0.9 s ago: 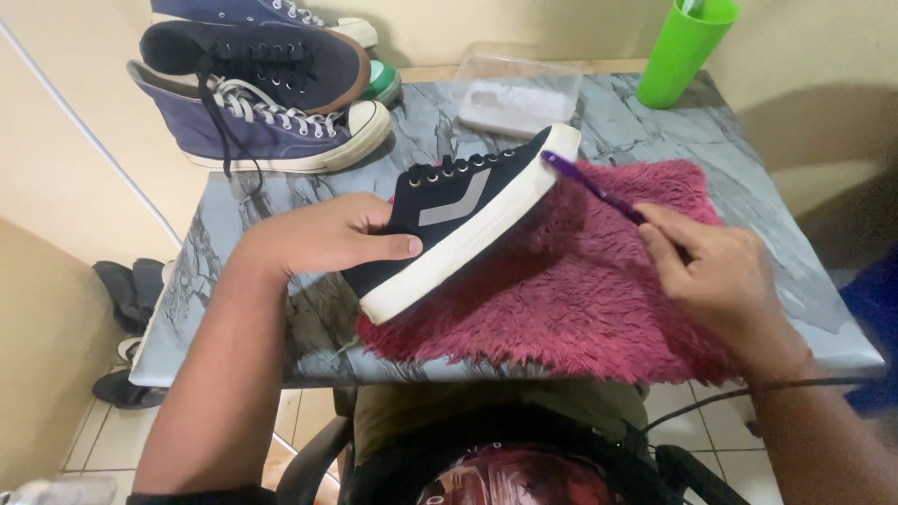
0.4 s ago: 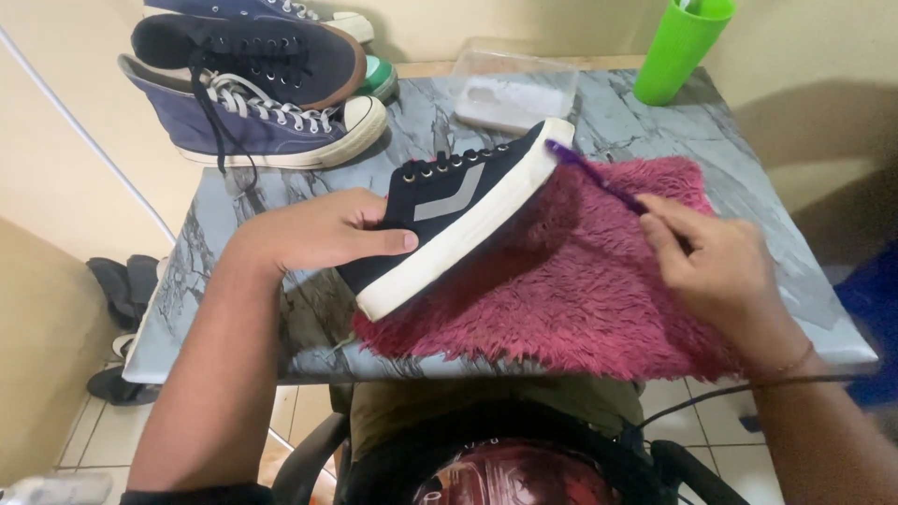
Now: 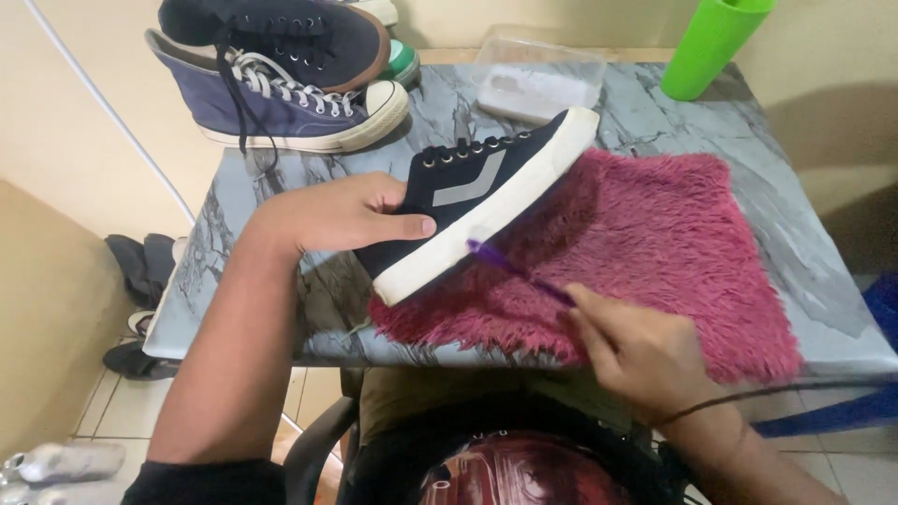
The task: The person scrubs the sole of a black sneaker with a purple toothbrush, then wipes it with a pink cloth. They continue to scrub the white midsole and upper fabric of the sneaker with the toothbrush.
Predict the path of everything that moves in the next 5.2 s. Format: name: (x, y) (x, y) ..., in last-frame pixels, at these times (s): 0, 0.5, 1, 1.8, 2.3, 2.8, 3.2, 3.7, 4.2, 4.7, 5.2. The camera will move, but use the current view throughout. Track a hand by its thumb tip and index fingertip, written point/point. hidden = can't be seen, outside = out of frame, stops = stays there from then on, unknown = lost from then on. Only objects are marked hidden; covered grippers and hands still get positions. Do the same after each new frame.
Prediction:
purple toothbrush: (543, 286) (501, 314) (598, 241) (531, 289) (540, 284) (580, 250) (558, 260) (596, 232) (534, 276) (528, 282) (569, 245)
right hand: (575, 321)/(570, 289) (534, 352)/(527, 320) (620, 278)/(625, 253) (556, 325)/(553, 294) (564, 326)/(560, 291) (606, 288)/(604, 261) (586, 295)/(579, 269) (621, 270)/(617, 243) (562, 314)/(554, 282) (558, 321)/(551, 289) (590, 285)/(589, 259)

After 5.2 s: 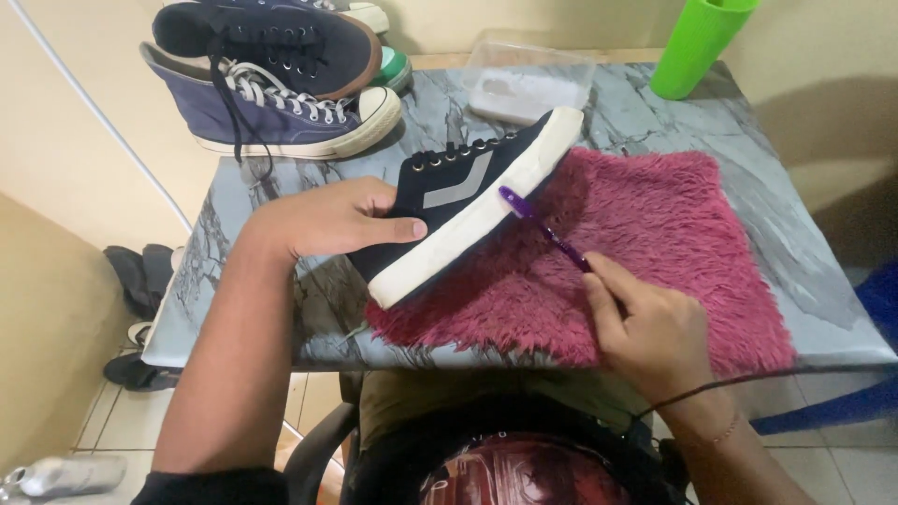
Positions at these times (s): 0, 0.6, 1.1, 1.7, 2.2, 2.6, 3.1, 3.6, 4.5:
purple toothbrush: (564, 245) (490, 309) (468, 328) (555, 254) (546, 261) (533, 273) (531, 264) (523, 272) (550, 230)
left hand: (431, 230)/(362, 209) (431, 231)/(362, 213) (433, 233)/(364, 218) (432, 230)/(364, 215) (436, 223)/(365, 205) (429, 223)/(361, 207) (426, 225)/(358, 208) (421, 221)/(357, 213) (411, 197)/(391, 209)
right hand: (586, 284)/(584, 258) (524, 346)/(517, 317) (504, 362)/(495, 328) (583, 292)/(581, 264) (568, 295)/(565, 271) (565, 310)/(560, 286) (557, 298)/(551, 269) (549, 308)/(546, 278) (570, 257)/(565, 233)

